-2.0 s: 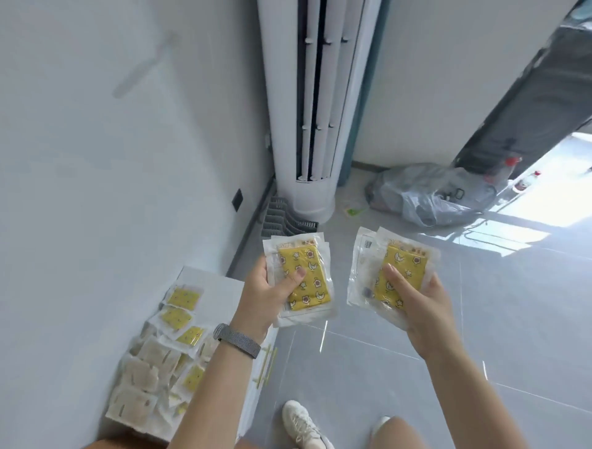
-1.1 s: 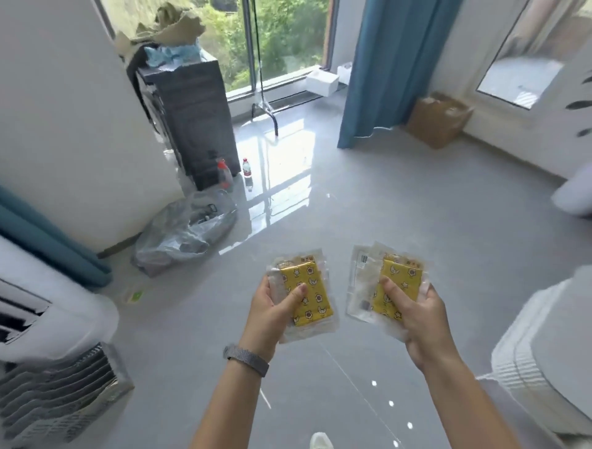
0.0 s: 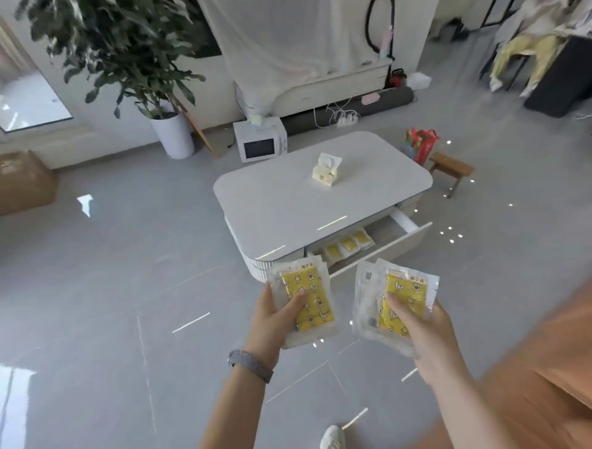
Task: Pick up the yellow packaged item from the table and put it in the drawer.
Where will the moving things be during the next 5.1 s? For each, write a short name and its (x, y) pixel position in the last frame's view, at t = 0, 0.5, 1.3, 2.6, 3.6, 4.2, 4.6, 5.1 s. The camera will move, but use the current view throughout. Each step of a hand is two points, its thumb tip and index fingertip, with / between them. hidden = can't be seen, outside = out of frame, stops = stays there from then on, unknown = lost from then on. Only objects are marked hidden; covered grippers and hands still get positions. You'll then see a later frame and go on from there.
stack of yellow packets: (306, 299) (382, 236) (386, 177) (362, 241) (364, 238) (376, 233) (376, 231) (380, 229)
stack of yellow packets: (399, 305) (463, 238) (447, 162) (380, 232) stops
left hand: (306, 293)/(297, 282) (382, 233)/(374, 229) (385, 176)/(381, 175) (361, 234)/(354, 239) (360, 235)/(358, 236) (375, 226)/(369, 230) (372, 225)/(364, 228) (357, 238)/(351, 241)
right hand: (383, 293)/(389, 288) (450, 236)/(454, 232) (439, 163)/(441, 164) (375, 233)/(375, 231) (377, 225)/(373, 227) (376, 230)/(368, 227) (375, 229)/(369, 226) (372, 227)/(375, 225)

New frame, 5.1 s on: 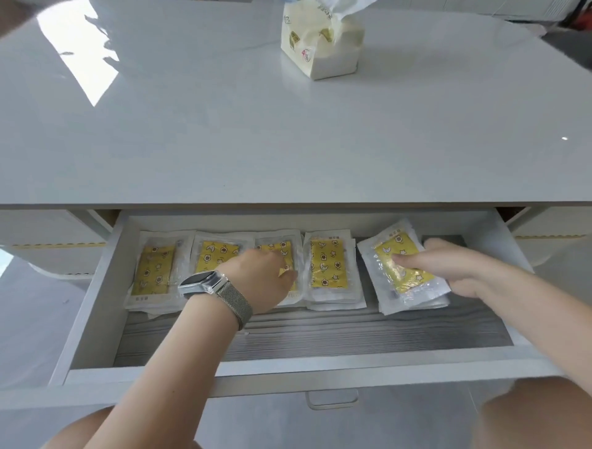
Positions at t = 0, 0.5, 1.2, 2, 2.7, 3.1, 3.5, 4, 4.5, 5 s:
stack of yellow packets: (403, 268) (387, 267) (383, 263) (379, 266) (379, 266) (379, 266) (379, 266) (379, 266) hidden hidden
stack of yellow packets: (402, 264) (386, 263) (382, 259) (377, 265) (377, 265) (377, 265) (377, 265) (377, 265) hidden hidden
left hand: (293, 265)/(281, 263) (290, 266)/(274, 269) (288, 266)/(273, 266) (297, 257)/(298, 248) unknown
right hand: (373, 251)/(399, 250) (388, 274)/(391, 249) (385, 259)/(401, 221) (417, 233)/(419, 225) unknown

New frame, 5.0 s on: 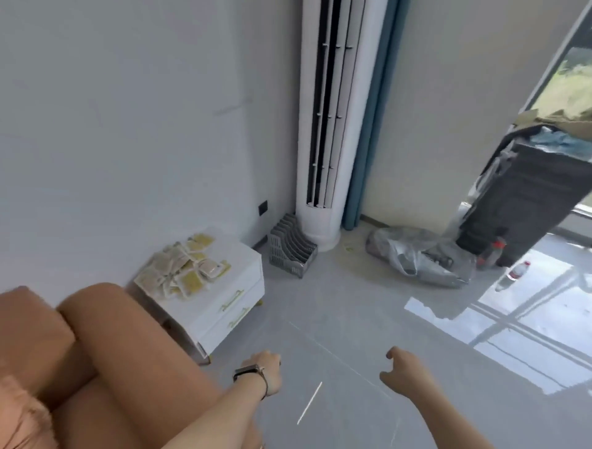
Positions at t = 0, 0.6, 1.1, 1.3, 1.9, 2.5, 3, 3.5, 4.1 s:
bunch of yellow packets: (209, 268) (209, 268) (209, 268) (209, 268) (212, 268) (214, 264) (189, 279) (181, 278) (187, 256)
left hand: (272, 370)/(277, 363) (208, 297)/(207, 294) (186, 259)/(187, 261) (184, 264)/(186, 266) (193, 276)/(193, 276) (202, 265)/(201, 271) (185, 275)/(183, 279) (174, 283)/(176, 270) (183, 249)/(186, 258)
right hand: (382, 371)/(389, 353) (283, 258)/(284, 253) (238, 232)/(237, 232) (232, 243)/(232, 245) (201, 278)/(212, 263) (214, 261)/(215, 265) (207, 270)/(216, 263) (207, 267)/(211, 263) (195, 236)/(197, 240)

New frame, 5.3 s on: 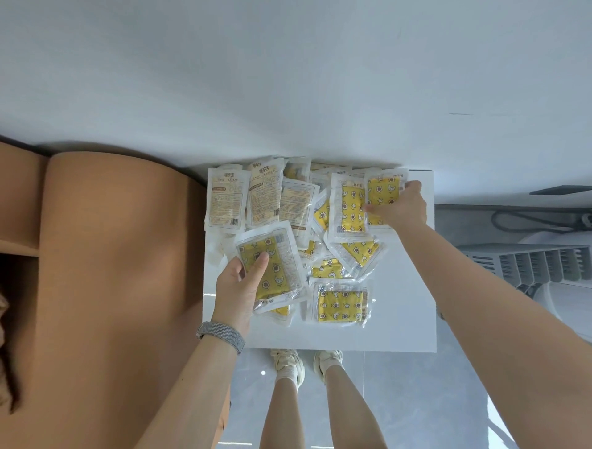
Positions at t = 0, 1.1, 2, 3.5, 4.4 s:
bunch of yellow packets: (268, 267) (253, 275) (259, 275) hidden hidden
bunch of yellow packets: (384, 195) (357, 210) (367, 213) hidden hidden
left hand: (272, 251)/(266, 256) (257, 259)/(254, 265) (272, 273)/(259, 262) unknown
right hand: (361, 204)/(398, 192) (347, 210)/(387, 207) (356, 211)/(363, 211) unknown

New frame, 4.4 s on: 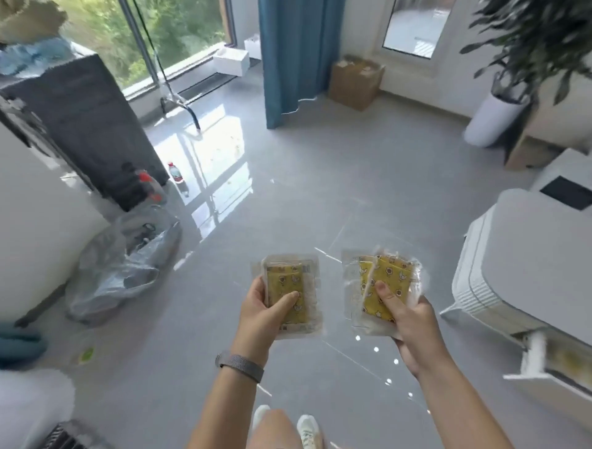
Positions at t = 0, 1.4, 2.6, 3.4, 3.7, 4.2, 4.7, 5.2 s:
bunch of yellow packets: (289, 295) outside outside outside outside outside outside outside
bunch of yellow packets: (386, 289) outside outside outside outside outside outside outside
left hand: (295, 296)/(289, 279) outside outside outside outside outside outside outside
right hand: (377, 283)/(377, 276) outside outside outside outside outside outside outside

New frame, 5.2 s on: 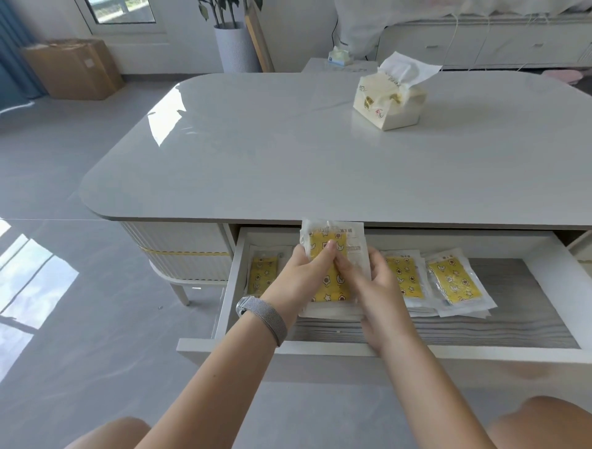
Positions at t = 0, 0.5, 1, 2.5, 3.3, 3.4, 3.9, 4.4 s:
bunch of yellow packets: (330, 270) (332, 267) (421, 267) (494, 285) (492, 278) stops
bunch of yellow packets: (331, 268) (333, 263) (423, 263) (494, 285) (492, 278) stops
left hand: (344, 236)/(330, 240) (325, 221)/(319, 230) (322, 219)/(330, 213) (305, 232)/(324, 249) (328, 254)/(335, 259) (331, 254)/(336, 259) (311, 275)/(309, 271) (257, 179)/(265, 178)
right hand: (336, 250)/(342, 240) (328, 259)/(336, 242) (424, 263)/(418, 245) (487, 275)/(483, 286) (406, 280)/(415, 285) (406, 274)/(410, 272) (410, 295)/(414, 274) (476, 235)/(466, 213)

